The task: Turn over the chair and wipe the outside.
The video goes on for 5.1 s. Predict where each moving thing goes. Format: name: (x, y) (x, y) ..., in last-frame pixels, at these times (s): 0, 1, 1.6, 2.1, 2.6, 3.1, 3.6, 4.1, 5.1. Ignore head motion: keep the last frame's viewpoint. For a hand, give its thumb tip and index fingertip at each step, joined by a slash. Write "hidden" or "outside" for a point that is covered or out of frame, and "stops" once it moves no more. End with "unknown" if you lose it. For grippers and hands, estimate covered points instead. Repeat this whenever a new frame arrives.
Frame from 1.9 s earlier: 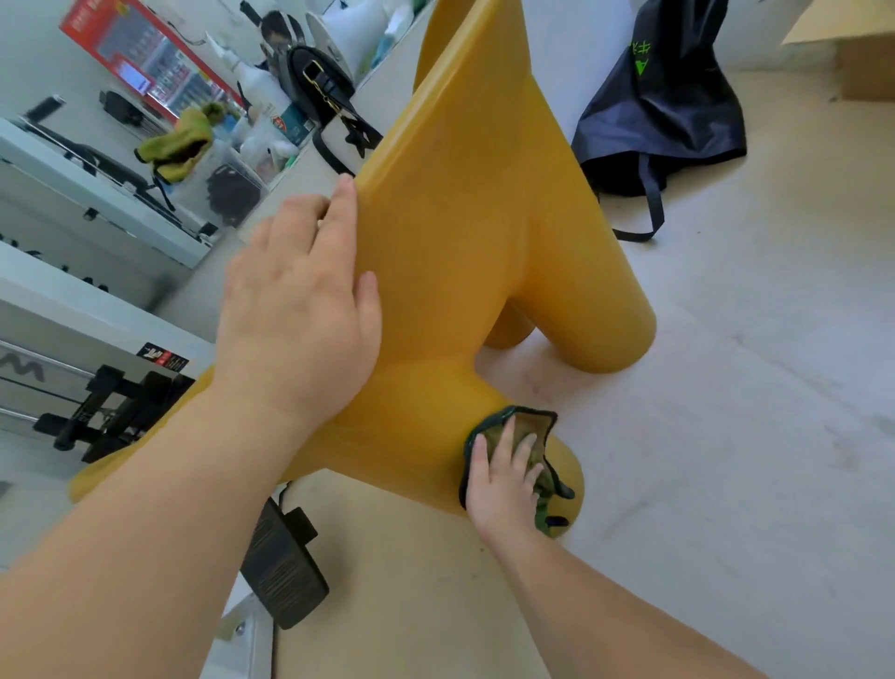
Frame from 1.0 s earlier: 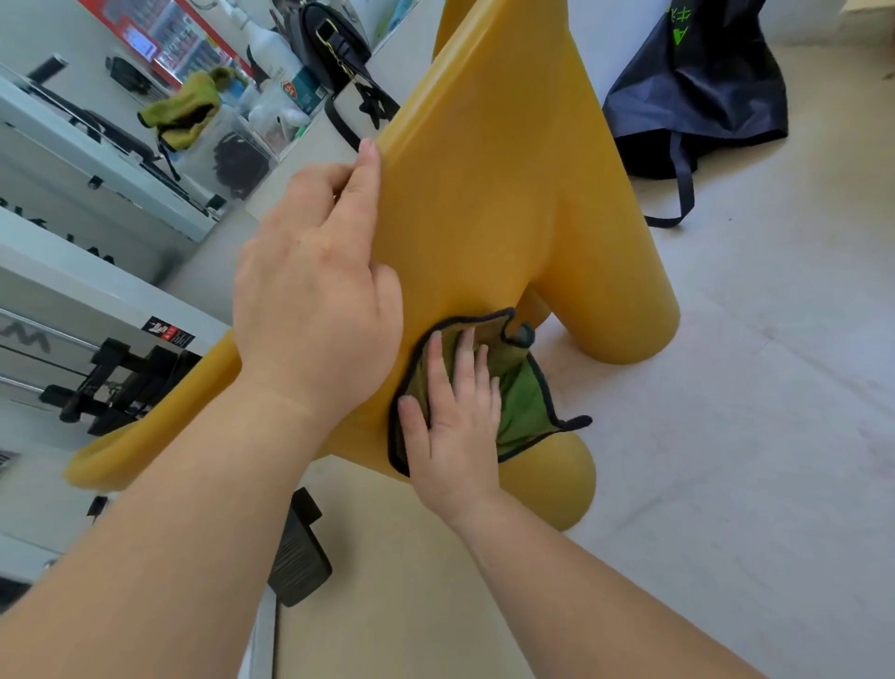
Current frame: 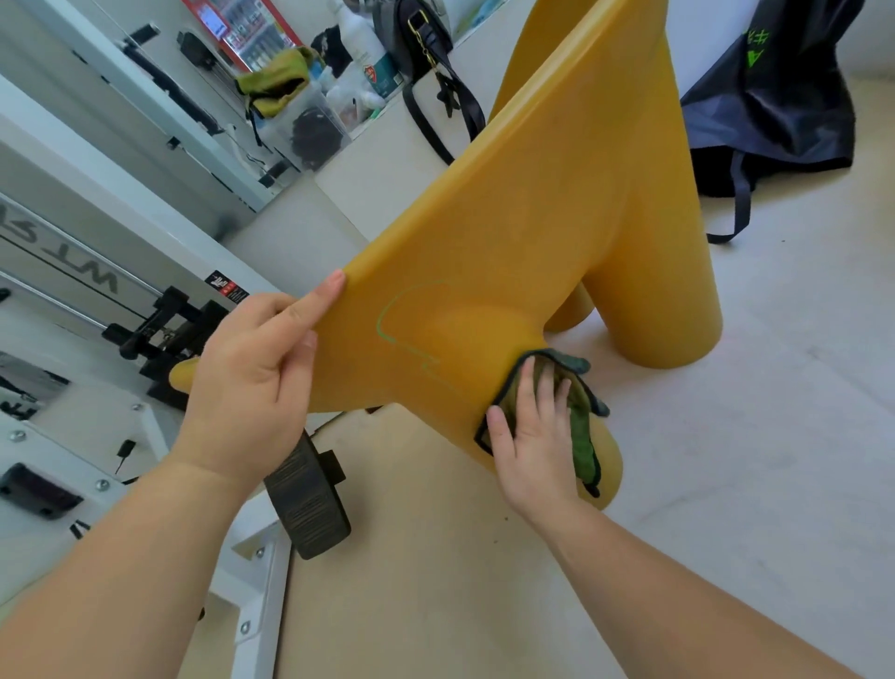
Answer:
yellow plastic chair: (503, 259) (627, 202) (585, 252) (649, 293) (668, 299) (658, 307) (647, 316) (722, 205) (682, 240)
green rag with black trim: (548, 417) (708, 206) (662, 302) (733, 423) (717, 462) (683, 477) (725, 399) (709, 373) (698, 374)
left hand: (303, 332)/(330, 278) (550, 197)/(605, 100) (565, 219)/(614, 110) (562, 227)/(608, 134) (563, 237)/(594, 135) (558, 274)/(579, 142) (543, 296)/(580, 154) (550, 288)/(596, 146) (507, 242)/(619, 158)
right hand: (495, 402)/(534, 355) (680, 157)/(691, 111) (664, 230)/(679, 189) (716, 366)/(720, 314) (635, 423)/(687, 379) (567, 470)/(631, 411) (607, 354)/(671, 282) (601, 308)/(640, 229) (533, 401)/(610, 286)

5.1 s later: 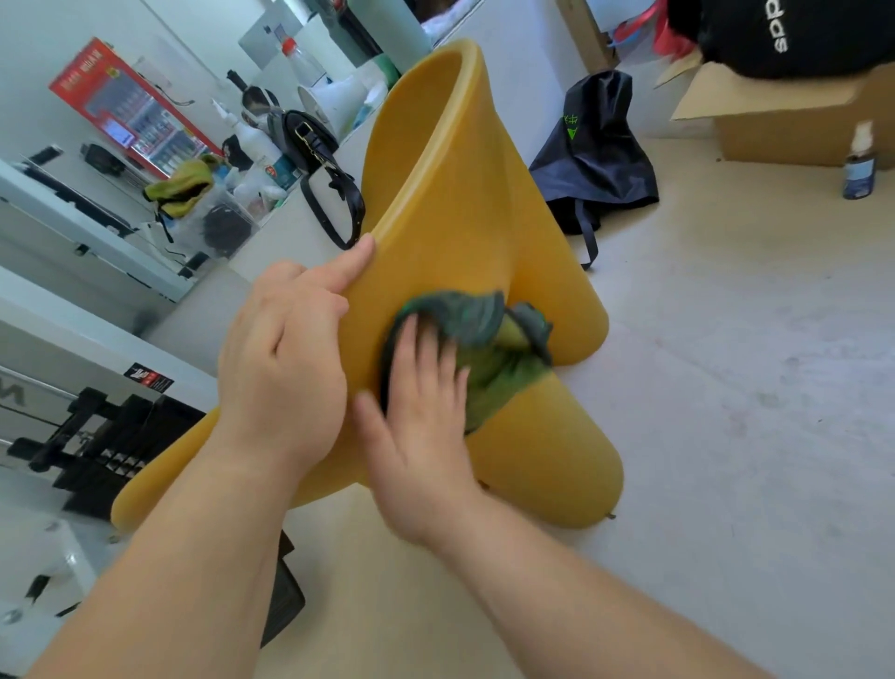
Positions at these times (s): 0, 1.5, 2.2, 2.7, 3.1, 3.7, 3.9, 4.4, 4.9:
yellow plastic chair: (420, 273) (327, 404) (311, 454) (355, 417) (436, 367) (466, 348) (461, 349) (498, 337) (476, 350)
green rag with black trim: (468, 353) (443, 458) (446, 382) (475, 423) (553, 408) (513, 463) (480, 483) (476, 506) (563, 478)
left hand: (309, 289)/(375, 233) (194, 449)/(194, 398) (222, 447)/(209, 376) (272, 439)/(260, 359) (354, 364)/(347, 290) (379, 345)/(365, 268) (406, 319)/(389, 240) (465, 253)/(466, 159) (341, 420)/(354, 332)
right hand: (355, 386)/(414, 308) (344, 482)/(402, 390) (440, 414)/(433, 340) (385, 413)/(464, 316) (495, 358)/(528, 314) (495, 401)/(499, 388) (506, 394)/(540, 338) (515, 421)/(512, 368) (527, 385)/(550, 353)

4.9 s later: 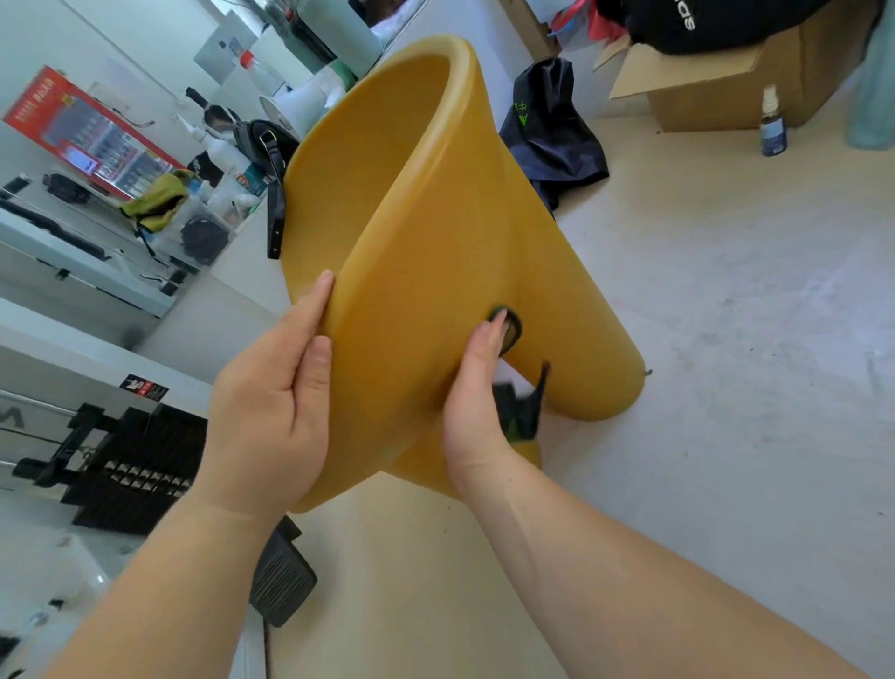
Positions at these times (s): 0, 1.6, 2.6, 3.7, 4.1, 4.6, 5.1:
yellow plastic chair: (420, 280) (474, 258) (420, 262) (504, 227) (505, 227) (477, 225) (405, 239)
green rag with black trim: (512, 392) (447, 491) (471, 490) (468, 444) (586, 313) (587, 245) (490, 339)
left hand: (322, 340)/(325, 274) (418, 273)/(427, 213) (408, 333)/(417, 279) (494, 179)/(478, 134) (504, 154)/(471, 96) (463, 210)/(436, 144) (361, 344)/(342, 274)
right hand: (469, 312)/(498, 299) (426, 429)/(480, 355) (374, 527)/(430, 412) (489, 366)/(507, 341) (542, 257)/(575, 210) (560, 121)/(551, 88) (373, 331)/(445, 227)

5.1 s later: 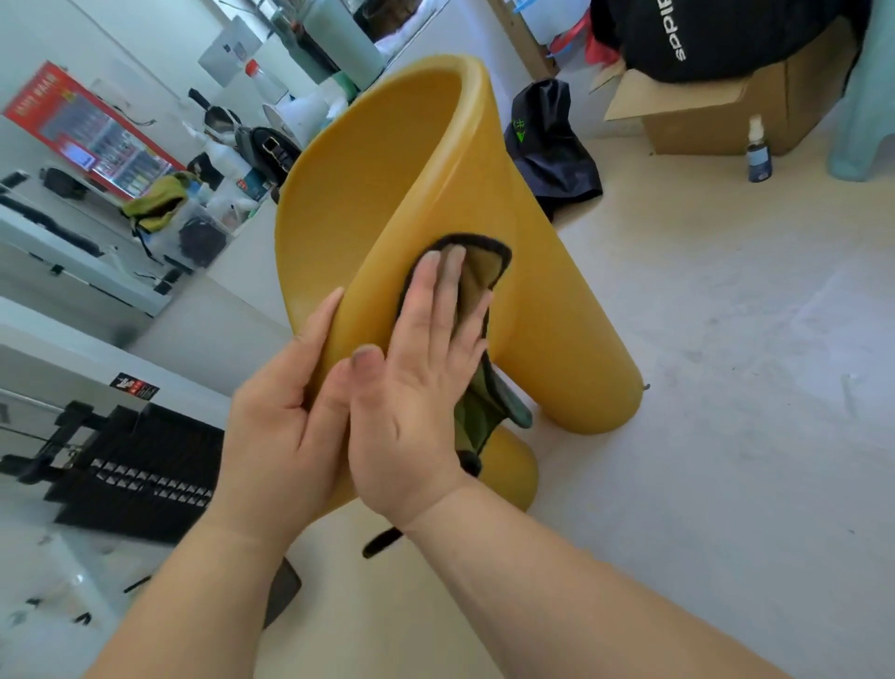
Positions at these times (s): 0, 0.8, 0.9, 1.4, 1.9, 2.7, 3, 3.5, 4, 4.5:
yellow plastic chair: (399, 259) (435, 297) (434, 299) (355, 290) (429, 291) (336, 245) (281, 238) (243, 239) (263, 229) (273, 265)
green rag with black trim: (475, 357) (502, 344) (515, 346) (434, 360) (418, 421) (455, 299) (457, 250) (543, 137) (546, 94) (497, 76)
left hand: (353, 357)/(338, 290) (414, 229)/(397, 161) (411, 234)/(395, 166) (305, 362)/(302, 292) (399, 207)/(386, 170) (360, 324)/(360, 261) (380, 304)/(390, 266) (476, 183)/(491, 147) (404, 139)/(409, 117) (348, 175)/(349, 119)
right hand: (364, 348)/(437, 249) (467, 302)/(502, 242) (482, 289)/(510, 245) (336, 336)/(401, 247) (324, 426)/(381, 343) (431, 167)/(470, 170) (414, 178)/(461, 168) (502, 115)/(503, 111) (474, 110)/(493, 95) (439, 107)/(454, 103)

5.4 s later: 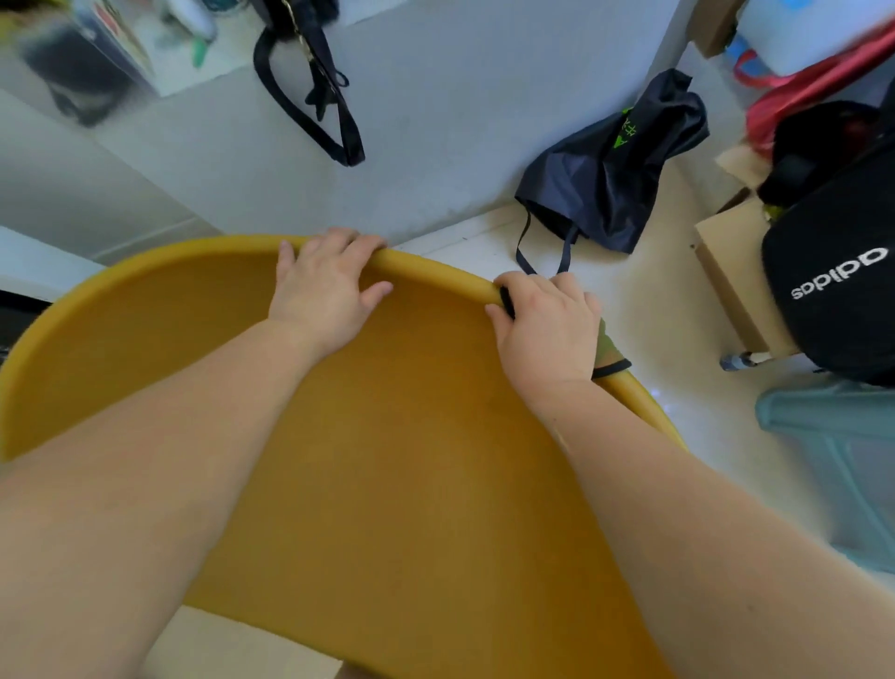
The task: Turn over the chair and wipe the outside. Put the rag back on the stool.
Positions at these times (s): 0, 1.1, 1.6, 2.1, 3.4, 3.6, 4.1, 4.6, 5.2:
yellow plastic chair: (378, 469) (344, 372) (315, 340) (305, 311) stops
green rag with black trim: (594, 343) (387, 126) (356, 69) (155, 276) (327, 622) hidden hidden hidden hidden
left hand: (388, 280)/(378, 241) (181, 164)/(164, 151) (204, 165)/(169, 124) (151, 245)/(163, 207) (160, 406)/(102, 359) unknown
right hand: (492, 295)/(500, 286) (292, 136)/(309, 122) (314, 94)/(290, 86) (126, 168)/(41, 150) unknown

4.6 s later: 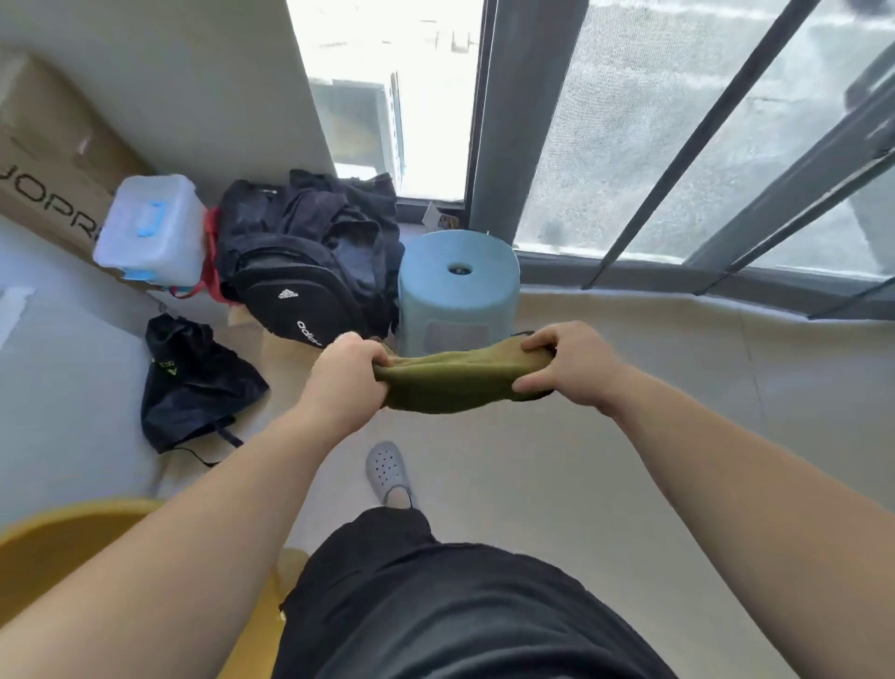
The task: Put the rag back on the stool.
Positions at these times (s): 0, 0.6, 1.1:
green rag with black trim: (459, 378) (452, 239) (468, 257)
left hand: (384, 378)/(392, 365) (400, 218)/(405, 228) (456, 251)/(462, 248)
right hand: (514, 388)/(521, 353) (503, 214)/(504, 216) (486, 251)/(480, 248)

